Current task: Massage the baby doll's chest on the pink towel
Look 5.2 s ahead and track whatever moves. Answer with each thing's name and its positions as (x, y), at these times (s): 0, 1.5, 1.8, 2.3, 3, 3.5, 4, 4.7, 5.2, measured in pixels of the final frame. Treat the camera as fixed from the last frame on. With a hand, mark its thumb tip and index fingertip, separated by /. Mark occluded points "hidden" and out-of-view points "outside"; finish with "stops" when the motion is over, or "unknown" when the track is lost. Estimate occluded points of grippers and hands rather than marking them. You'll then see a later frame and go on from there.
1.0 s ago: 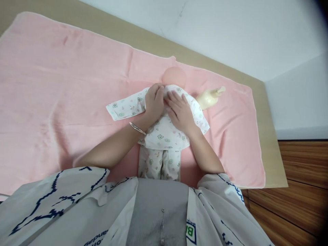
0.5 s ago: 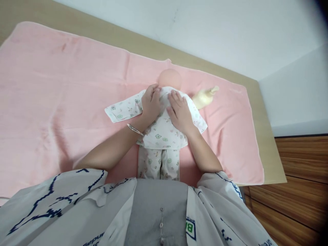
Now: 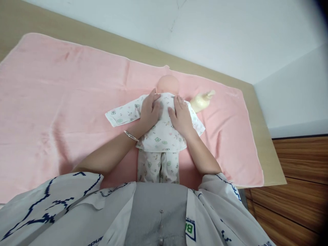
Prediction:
left hand: (158, 100)/(155, 88) (170, 112)/(168, 103) (168, 105)/(164, 97) (168, 109)/(164, 99) (166, 105)/(162, 95) (165, 105)/(162, 96) (168, 110)/(165, 100) (166, 106)/(164, 100) (167, 110)/(165, 105)
right hand: (169, 110)/(172, 98) (173, 107)/(175, 99) (171, 112)/(171, 105) (172, 111)/(172, 107) (172, 109)/(172, 103) (170, 110)/(174, 99) stops

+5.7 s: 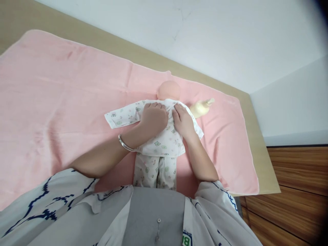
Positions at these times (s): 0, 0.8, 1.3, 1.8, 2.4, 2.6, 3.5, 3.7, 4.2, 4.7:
left hand: (167, 112)/(164, 110) (163, 105)/(164, 101) (162, 106)/(165, 102) (164, 110)/(165, 102) (189, 95)/(204, 102) (185, 97)/(201, 104) unknown
right hand: (174, 110)/(172, 104) (172, 114)/(173, 103) (167, 119)/(165, 109) (176, 118)/(174, 108) (205, 114)/(202, 98) (204, 114)/(204, 98) (166, 152)/(164, 122) (173, 143)/(168, 122) (156, 166)/(161, 132) (167, 144)/(162, 123)

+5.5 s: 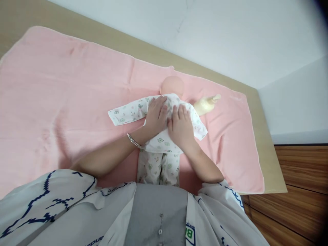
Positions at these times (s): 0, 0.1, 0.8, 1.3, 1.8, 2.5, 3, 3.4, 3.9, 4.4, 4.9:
left hand: (167, 105)/(168, 98) (166, 105)/(168, 97) (166, 105)/(168, 98) (167, 109)/(168, 100) (168, 111)/(164, 96) (169, 111)/(167, 97) (169, 114)/(167, 102) (171, 117)/(168, 102) (168, 110)/(165, 98) (169, 114)/(168, 101) (170, 115)/(167, 101)
right hand: (170, 118)/(175, 105) (166, 123)/(163, 108) (172, 112)/(177, 100) (172, 111)/(176, 99) (173, 110)/(178, 100) (171, 118)/(174, 106) (173, 114)/(176, 103) (175, 109)/(175, 99) (171, 116)/(170, 104) (175, 111)/(175, 100) (179, 113)/(176, 104)

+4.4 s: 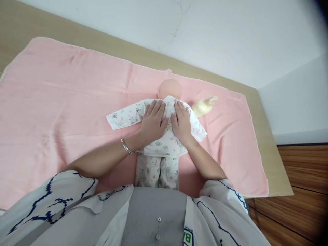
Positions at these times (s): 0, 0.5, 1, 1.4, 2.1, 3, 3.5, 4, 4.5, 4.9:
left hand: (167, 118)/(166, 104) (167, 119)/(165, 104) (166, 113)/(163, 101) (167, 119)/(166, 107) (167, 116)/(166, 103) (166, 116)/(165, 105) (166, 116)/(166, 104) (168, 122)/(168, 109) (168, 119)/(167, 108) (162, 109)/(163, 101)
right hand: (173, 114)/(172, 103) (176, 116)/(174, 107) (177, 125)/(169, 116) (177, 120)/(172, 110) (170, 121)/(170, 110) (171, 118)/(168, 107) (171, 116)/(170, 104) (172, 114)/(173, 104) (172, 114)/(172, 104) (168, 122)/(165, 110)

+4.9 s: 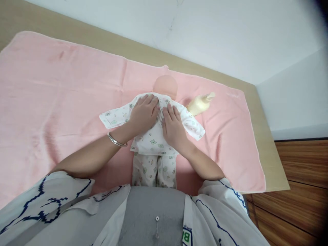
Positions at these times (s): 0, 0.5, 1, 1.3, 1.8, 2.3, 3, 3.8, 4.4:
left hand: (158, 107)/(159, 99) (161, 109)/(160, 100) (163, 116)/(163, 105) (161, 110)/(161, 99) (156, 108)/(161, 101) (158, 108)/(162, 101) (172, 121)/(172, 107) (181, 96)/(202, 106) (149, 105)/(181, 108)
right hand: (165, 121)/(162, 108) (166, 119)/(165, 108) (169, 111)/(170, 101) (166, 117)/(165, 108) (167, 114)/(169, 98) (164, 117)/(162, 104) (201, 112)/(199, 89) (200, 110)/(198, 93) (143, 152)/(152, 113)

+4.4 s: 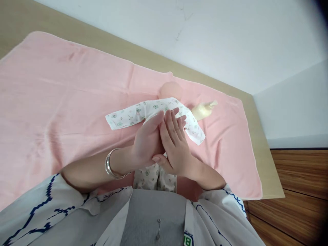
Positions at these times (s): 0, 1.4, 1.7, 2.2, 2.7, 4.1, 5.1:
left hand: (160, 110)/(188, 114) (159, 107)/(170, 99) (163, 110)/(168, 107) (162, 113)/(168, 108) (161, 110)/(165, 104) (168, 119)/(170, 112) (165, 111)/(163, 103)
right hand: (151, 154)/(164, 118) (168, 132)/(174, 104) (167, 124)/(161, 112) (167, 124)/(165, 111) (165, 122)/(160, 112) (172, 113)/(178, 104) (167, 122)/(170, 111)

